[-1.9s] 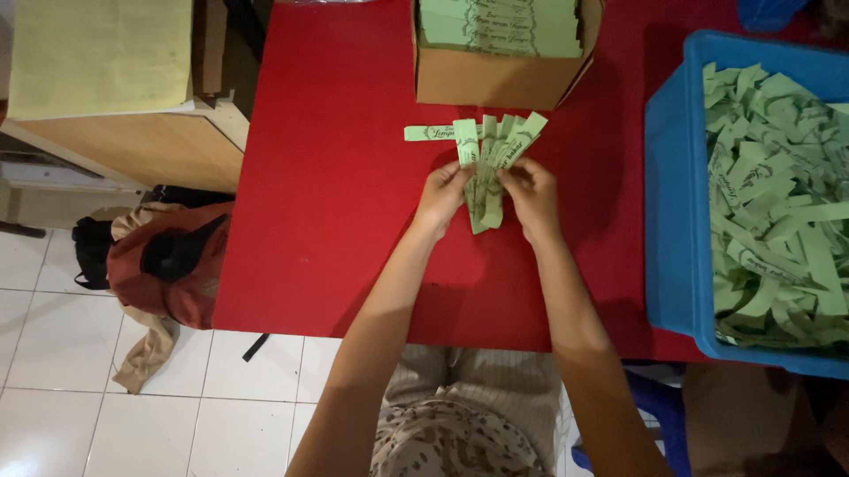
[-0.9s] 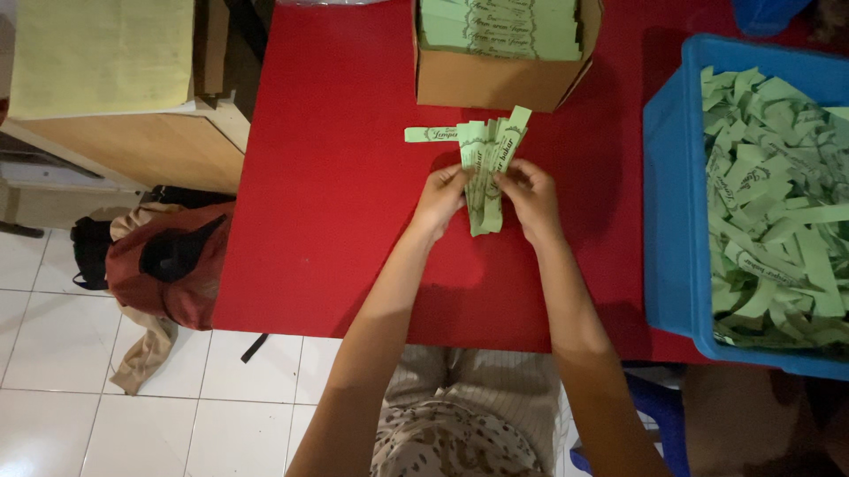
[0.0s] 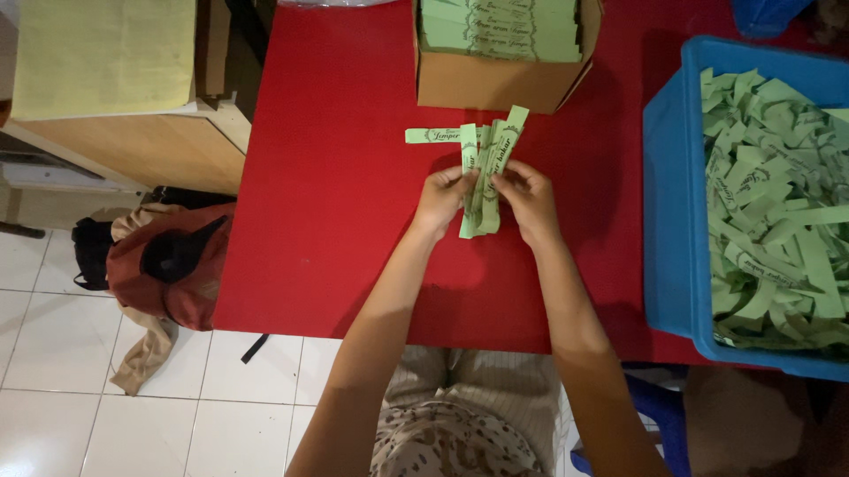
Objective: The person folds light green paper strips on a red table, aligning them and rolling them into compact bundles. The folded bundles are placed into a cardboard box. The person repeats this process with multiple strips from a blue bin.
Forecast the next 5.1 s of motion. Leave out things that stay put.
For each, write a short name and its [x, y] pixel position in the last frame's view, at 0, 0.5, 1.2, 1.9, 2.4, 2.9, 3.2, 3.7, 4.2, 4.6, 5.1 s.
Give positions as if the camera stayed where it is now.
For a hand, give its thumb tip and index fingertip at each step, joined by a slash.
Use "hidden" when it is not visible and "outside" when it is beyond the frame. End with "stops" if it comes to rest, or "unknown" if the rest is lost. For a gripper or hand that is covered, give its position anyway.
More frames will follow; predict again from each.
bundle of green paper strips: [486, 172] [487, 173] [494, 165] [487, 186] [483, 177] [483, 172] [481, 171] [477, 173] [474, 167] [462, 134] [462, 140]
left hand: [475, 175]/[480, 172] [468, 166]/[478, 170] [499, 191]/[498, 176] [456, 188]/[472, 180] [449, 191]/[458, 170] [452, 189]/[459, 168] [454, 187]/[460, 172] [443, 182]/[449, 173] [450, 169]/[448, 154] [429, 138]/[417, 111] [430, 145]/[422, 138]
right hand: [487, 173]/[494, 159] [489, 170]/[497, 156] [494, 173]/[502, 164] [491, 189]/[493, 138] [511, 188]/[501, 169] [515, 177]/[507, 162] [515, 176]/[499, 160] [509, 177]/[509, 172] [509, 174]/[512, 168] [493, 139]/[496, 118] [496, 145]/[495, 131]

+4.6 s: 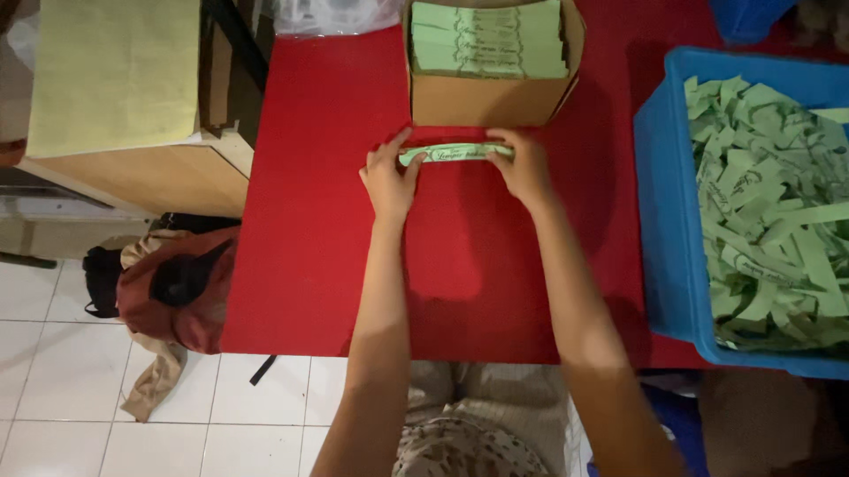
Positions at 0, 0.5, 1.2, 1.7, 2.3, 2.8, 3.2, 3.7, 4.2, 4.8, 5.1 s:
bundle of green paper strips: [456, 152] [457, 158] [471, 172] [473, 173] [476, 181] [477, 181] [478, 178] [484, 176] [483, 176] [470, 188] [471, 188]
left hand: [423, 157]/[411, 132] [425, 164]/[418, 158] [449, 183]/[438, 171] [447, 185]/[454, 145] [442, 190]/[447, 181] [444, 191]/[444, 179] [443, 188]/[455, 170] [447, 196]/[459, 168] [452, 194]/[458, 175] [469, 188]/[474, 183] [477, 187]/[473, 188]
right hand: [486, 156]/[488, 135] [490, 161]/[489, 147] [505, 191]/[502, 171] [507, 192]/[499, 176] [514, 187]/[500, 175] [514, 188]/[500, 178] [512, 182]/[504, 171] [515, 188]/[505, 155] [520, 181]/[508, 170] [497, 198]/[490, 174] [501, 193]/[494, 181]

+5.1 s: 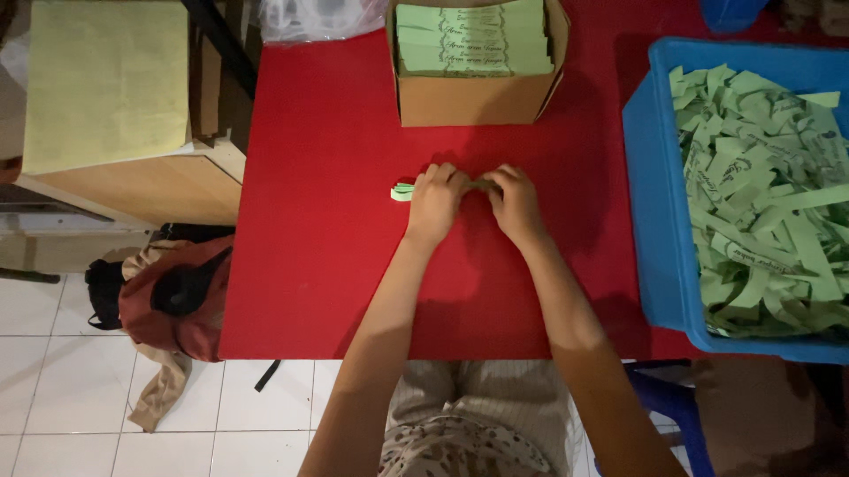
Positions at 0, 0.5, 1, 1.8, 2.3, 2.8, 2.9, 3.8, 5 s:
bundle of green paper strips: [462, 186] [462, 185] [462, 184] [468, 174] [475, 176] [475, 177] [475, 178] [435, 180] [409, 195]
left hand: [467, 184]/[464, 185] [456, 190]/[455, 182] [456, 201]/[457, 183] [445, 195]/[446, 167] [444, 184]/[452, 174] [444, 184]/[451, 176] [447, 185]/[452, 179] [402, 161]/[406, 151] [369, 179]/[374, 174]
right hand: [492, 189]/[484, 178] [495, 182]/[488, 163] [492, 185]/[480, 167] [502, 182]/[493, 164] [517, 174]/[508, 168] [517, 177]/[511, 165] [518, 178]/[512, 169] [470, 198]/[468, 182] [448, 207]/[430, 187]

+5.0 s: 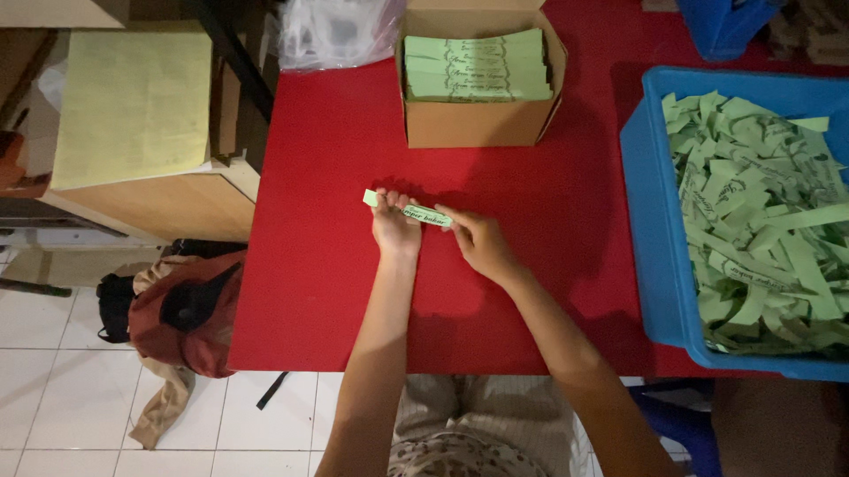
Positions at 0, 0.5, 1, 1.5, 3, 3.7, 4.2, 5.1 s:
left hand: [378, 197]/[383, 192] [377, 190]/[384, 186] [368, 193]/[382, 193] [385, 190]/[400, 193] [367, 199]/[382, 205] [362, 198]/[378, 204] [357, 198]/[368, 203] [367, 194]/[383, 197]
right hand: [453, 223]/[436, 205] [453, 222]/[446, 205] [441, 237]/[438, 214] [444, 232]/[442, 217] [428, 236]/[432, 232] [436, 240]/[430, 228] [440, 244]/[432, 229] [441, 222]/[450, 223]

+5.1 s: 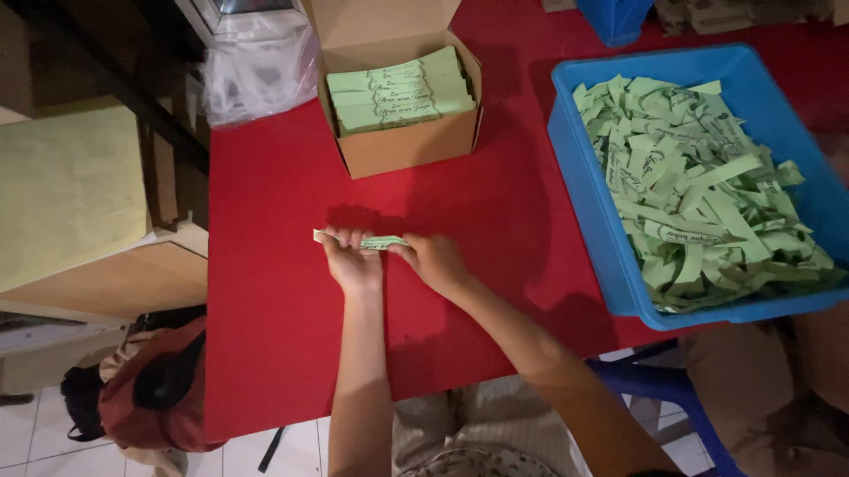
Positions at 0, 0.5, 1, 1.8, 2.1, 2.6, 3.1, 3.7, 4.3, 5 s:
bundle of green paper strips: [369, 241] [370, 234] [381, 221] [360, 240] [356, 239] [359, 240] [355, 236] [358, 230] [361, 224] [360, 222]
blue bin of paper strips: [699, 186] [699, 186] [699, 186] [699, 186] [702, 188] [617, 135] [576, 63] [574, 25] outside outside
left hand: [317, 235]/[333, 235] [324, 222]/[340, 209] [356, 216]/[369, 198] [346, 225]/[345, 222] [342, 228]/[339, 223] [344, 229]/[341, 221] [341, 225]/[338, 217] [345, 216]/[342, 209] [347, 212]/[346, 204] [346, 208]/[347, 202]
right hand: [393, 248]/[404, 247] [400, 244]/[409, 255] [407, 230]/[414, 253] [783, 350]/[807, 379] [753, 285]/[808, 285] [651, 200]/[689, 202] [607, 108]/[651, 128] [551, 85]/[603, 94] [538, 10]/[562, 21] [508, 33]/[526, 18]

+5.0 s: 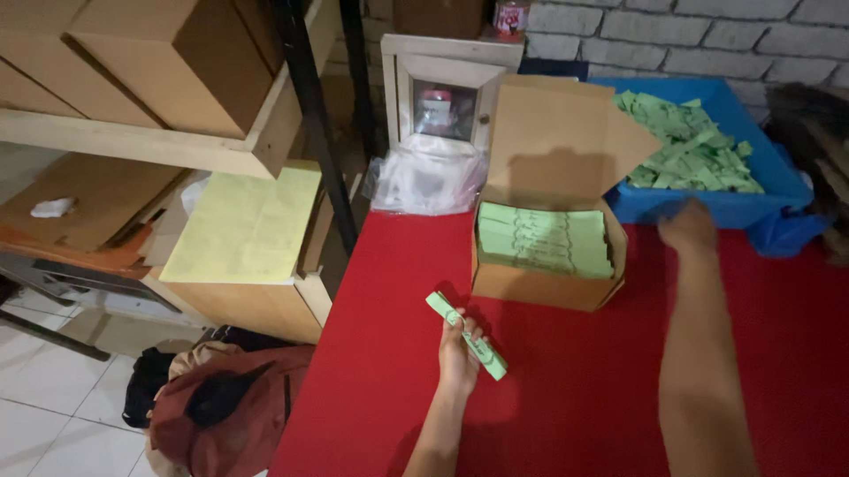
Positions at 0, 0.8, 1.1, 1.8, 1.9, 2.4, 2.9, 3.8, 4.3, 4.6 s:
bundle of green paper strips: [467, 337] [467, 334] [468, 335] [497, 333] [503, 340] [571, 319] [692, 225] [661, 264] [639, 272] [634, 268]
left hand: [459, 319]/[462, 314] [459, 318]/[461, 311] [459, 319]/[462, 312] [497, 328]/[501, 324] [502, 334]/[505, 327] [547, 318]/[536, 300] [472, 176]/[469, 170] [482, 170]/[485, 144] [474, 177]/[453, 149] [499, 133]/[469, 122]
right hand: [659, 215]/[679, 206] [616, 208]/[635, 176] [628, 228]/[635, 218] [512, 369]/[518, 348] [525, 366]/[526, 348] [611, 332]/[593, 316] [678, 255]/[673, 248] [652, 270]/[656, 275] [636, 289]/[650, 286] [637, 290]/[655, 287]

